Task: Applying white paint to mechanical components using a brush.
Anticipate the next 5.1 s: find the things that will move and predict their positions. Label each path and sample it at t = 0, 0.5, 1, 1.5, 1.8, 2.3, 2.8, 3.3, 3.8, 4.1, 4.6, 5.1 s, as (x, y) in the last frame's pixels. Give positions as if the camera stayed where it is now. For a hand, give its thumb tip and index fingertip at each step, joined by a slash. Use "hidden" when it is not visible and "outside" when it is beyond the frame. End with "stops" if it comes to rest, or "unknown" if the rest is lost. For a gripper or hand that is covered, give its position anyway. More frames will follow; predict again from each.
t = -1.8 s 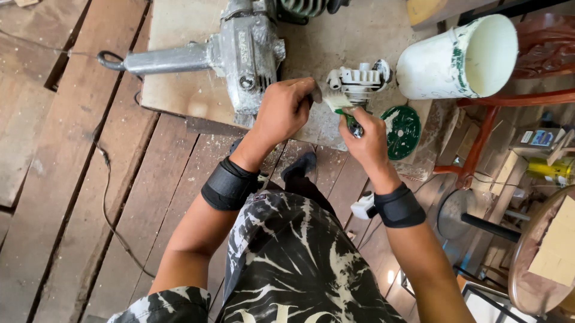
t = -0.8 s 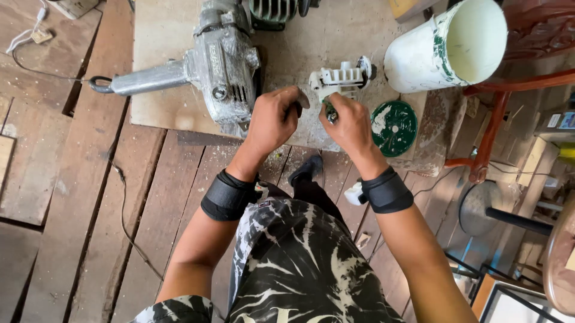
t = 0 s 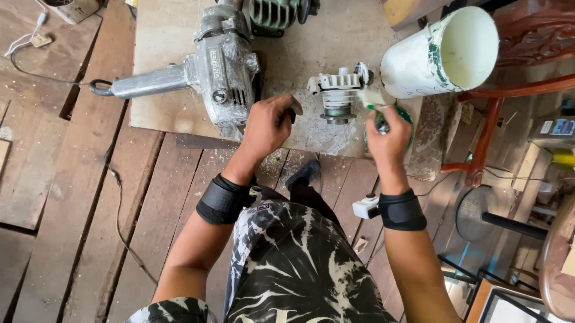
green-handled paintbrush: (375, 109) (440, 116) (465, 69) (526, 48) (466, 62) (477, 57) (498, 109) (496, 104) (475, 110) (424, 117) (396, 111) (371, 111)
left hand: (285, 112)/(296, 110) (293, 112)/(307, 109) (341, 119)/(353, 117) (344, 131)/(356, 128) (347, 127)/(359, 126) (318, 116)/(333, 115) (311, 104)/(327, 101) (355, 112)/(368, 110) (348, 123)/(348, 118) (340, 122)/(338, 117) (332, 120)/(332, 114) (312, 122)/(312, 116)
right hand: (374, 112)/(377, 105) (446, 117)/(448, 116) (463, 66)/(466, 55) (540, 25)/(528, 44) (479, 42)/(471, 57) (495, 28)/(502, 38) (528, 107)/(513, 112) (503, 118)/(496, 114) (489, 127)/(479, 116) (433, 115)/(428, 119) (394, 107)/(400, 109) (367, 109)/(377, 113)

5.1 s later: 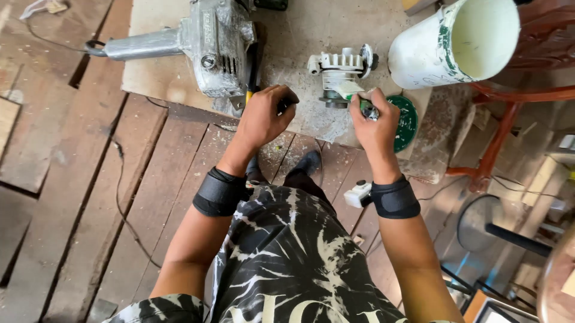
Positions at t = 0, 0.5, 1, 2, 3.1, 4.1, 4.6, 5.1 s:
green-handled paintbrush: (358, 99) (380, 94) (392, 100) (384, 94) (386, 92) (340, 95) (361, 92) (394, 111)
left hand: (293, 106)/(294, 99) (288, 107)/(289, 100) (288, 111)/(290, 105) (323, 114)/(321, 108) (310, 115)/(310, 109) (285, 101)/(285, 93) (301, 111)/(300, 105) (321, 117)/(319, 115)
right hand: (353, 96)/(364, 101) (383, 91)/(390, 101) (396, 95)/(401, 101) (383, 86)/(392, 95) (389, 89)/(391, 94) (333, 89)/(345, 90) (354, 86)/(365, 87) (401, 107)/(403, 113)

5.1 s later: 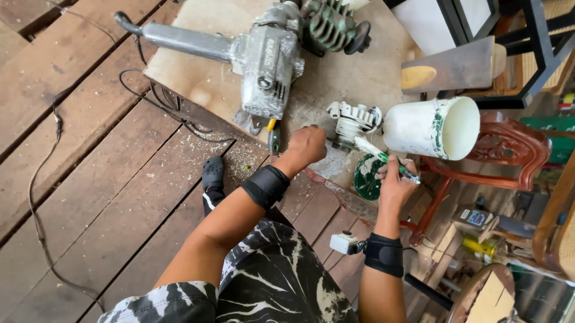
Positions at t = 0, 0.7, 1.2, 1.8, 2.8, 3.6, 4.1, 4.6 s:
green-handled paintbrush: (385, 158) (389, 159) (403, 166) (377, 152) (324, 135) (352, 145) (377, 149) (354, 135)
left hand: (318, 145)/(316, 143) (319, 144)/(319, 138) (323, 148)/(324, 139) (321, 146)/(325, 140) (326, 158)/(329, 146) (321, 158)/(325, 149) (318, 160)/(321, 148) (320, 166)/(319, 150)
right hand: (392, 156)/(392, 162) (395, 157)/(391, 161) (404, 161)/(400, 164) (373, 146)/(378, 149) (320, 137)/(331, 129) (348, 144)/(352, 141) (374, 151)/(378, 149) (348, 132)/(353, 130)

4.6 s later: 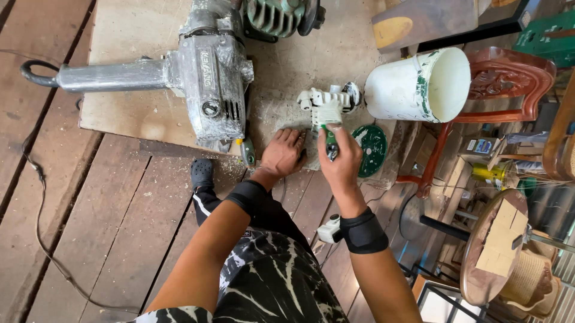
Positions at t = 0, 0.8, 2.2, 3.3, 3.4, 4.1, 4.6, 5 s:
green-handled paintbrush: (330, 132) (367, 136) (377, 133) (374, 134) (371, 135) (371, 130) (373, 133) (364, 136)
left hand: (304, 156)/(299, 138) (306, 157)/(302, 133) (302, 161)/(296, 136) (291, 126)/(293, 115) (291, 122)/(293, 105) (276, 131)/(266, 107) (284, 134)/(269, 107) (275, 124)/(278, 87)
right hand: (323, 130)/(328, 126) (366, 133)/(367, 132) (380, 125)/(384, 122) (372, 130)/(375, 136) (372, 130)/(374, 136) (372, 123)/(374, 132) (375, 127)/(374, 134) (367, 134)/(365, 141)

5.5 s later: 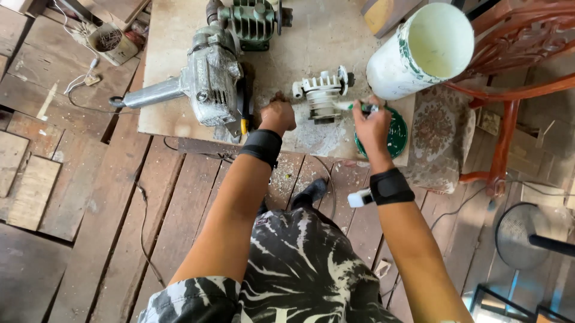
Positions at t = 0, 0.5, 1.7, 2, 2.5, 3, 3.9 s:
green-handled paintbrush: (357, 107) (358, 101) (316, 111) (338, 100) (513, 62) (481, 45) (468, 53)
left hand: (287, 121)/(284, 110) (285, 124)/(284, 98) (286, 111)/(287, 94) (288, 111)/(287, 92) (293, 128)/(289, 98) (309, 135)/(297, 96) (302, 137)/(295, 99)
right hand: (355, 102)/(361, 106) (359, 94)/(362, 100) (308, 107)/(316, 108) (342, 94)/(347, 98) (538, 53)/(531, 58) (481, 36)/(483, 40) (463, 48)/(472, 55)

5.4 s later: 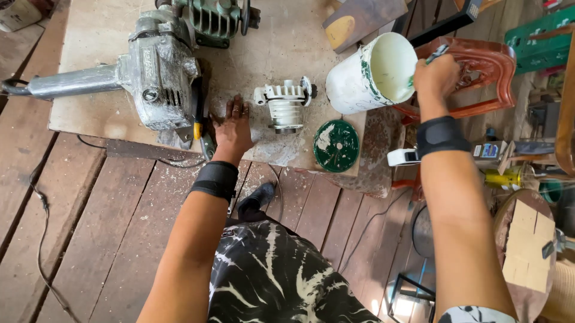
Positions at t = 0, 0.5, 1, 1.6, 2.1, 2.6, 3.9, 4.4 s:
green-handled paintbrush: (422, 69) (415, 76) (435, 107) (441, 109) (407, 88) (435, 86) (424, 119) (361, 120)
left hand: (256, 142)/(246, 101) (255, 140)/(245, 97) (250, 147)/(244, 100) (247, 147)/(241, 108) (247, 153)/(241, 114) (250, 152)/(244, 112) (249, 139)/(245, 98) unknown
right hand: (423, 61)/(432, 67) (423, 58)/(430, 71) (443, 117)/(443, 112) (460, 106)/(457, 110) (410, 93)/(406, 83) (444, 88)/(438, 74) (447, 134)/(428, 137) (375, 123)/(360, 120)

